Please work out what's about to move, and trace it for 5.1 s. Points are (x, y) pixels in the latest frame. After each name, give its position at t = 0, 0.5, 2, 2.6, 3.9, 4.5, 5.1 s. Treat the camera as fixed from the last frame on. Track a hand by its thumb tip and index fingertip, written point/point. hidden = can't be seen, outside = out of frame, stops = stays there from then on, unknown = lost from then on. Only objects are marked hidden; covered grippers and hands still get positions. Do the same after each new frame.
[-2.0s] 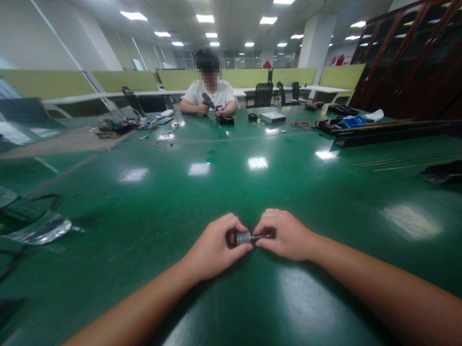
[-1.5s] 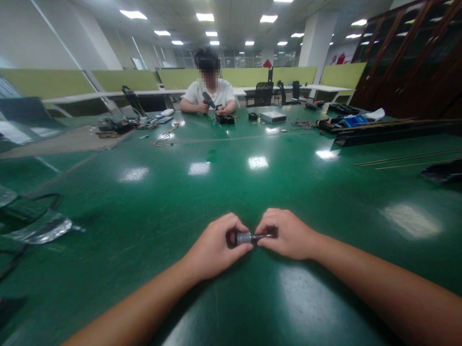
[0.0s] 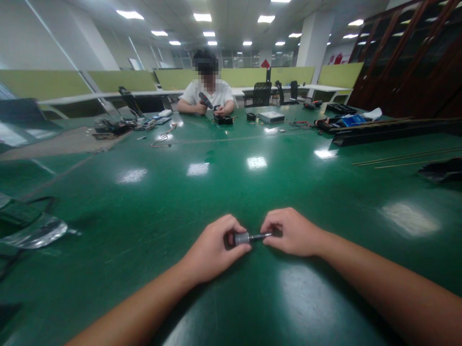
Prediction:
right hand: (267, 241)/(264, 238) (272, 240)/(269, 237) (257, 244)/(254, 240) (259, 244)/(256, 242) (264, 247)/(261, 241) (267, 245)/(265, 241) (266, 244)/(265, 239)

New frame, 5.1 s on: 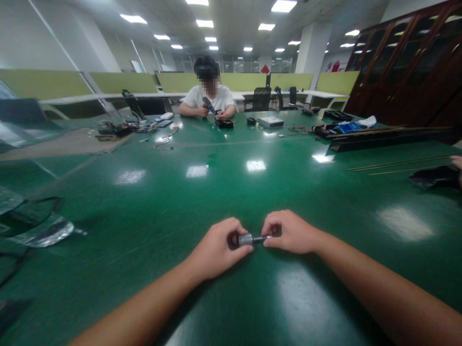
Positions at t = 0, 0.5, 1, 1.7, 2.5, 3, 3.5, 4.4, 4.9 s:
right hand: (266, 244)/(265, 240) (268, 244)/(267, 241) (270, 243)/(268, 240) (279, 238)/(276, 236) (268, 244)/(266, 241) (261, 246)/(255, 237) (258, 245)/(255, 241) (261, 245)/(257, 242) (263, 245)/(260, 242)

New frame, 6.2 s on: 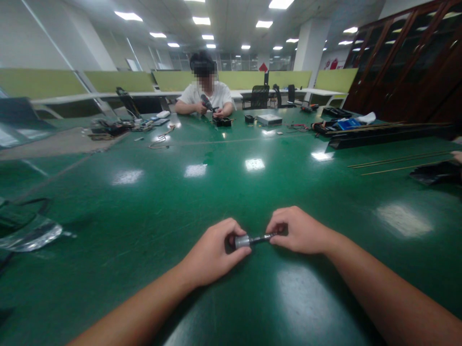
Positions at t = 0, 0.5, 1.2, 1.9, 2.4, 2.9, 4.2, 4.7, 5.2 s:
right hand: (274, 240)/(269, 238) (275, 240)/(272, 238) (257, 246)/(253, 241) (257, 245)/(255, 243) (259, 246)/(256, 244) (263, 245)/(261, 242) (277, 240)/(274, 237) (252, 246)/(250, 242) (256, 245)/(253, 242)

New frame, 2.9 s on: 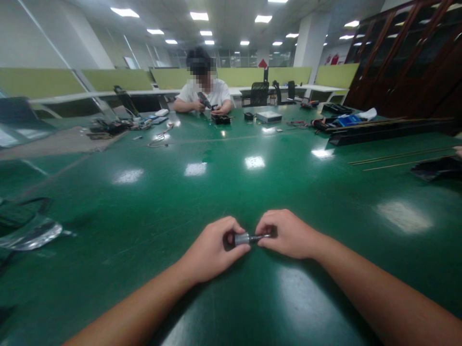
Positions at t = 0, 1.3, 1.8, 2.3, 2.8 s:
right hand: (261, 242)/(259, 239) (276, 238)/(272, 235) (250, 243)/(248, 240) (254, 243)/(251, 240) (256, 243)/(251, 240)

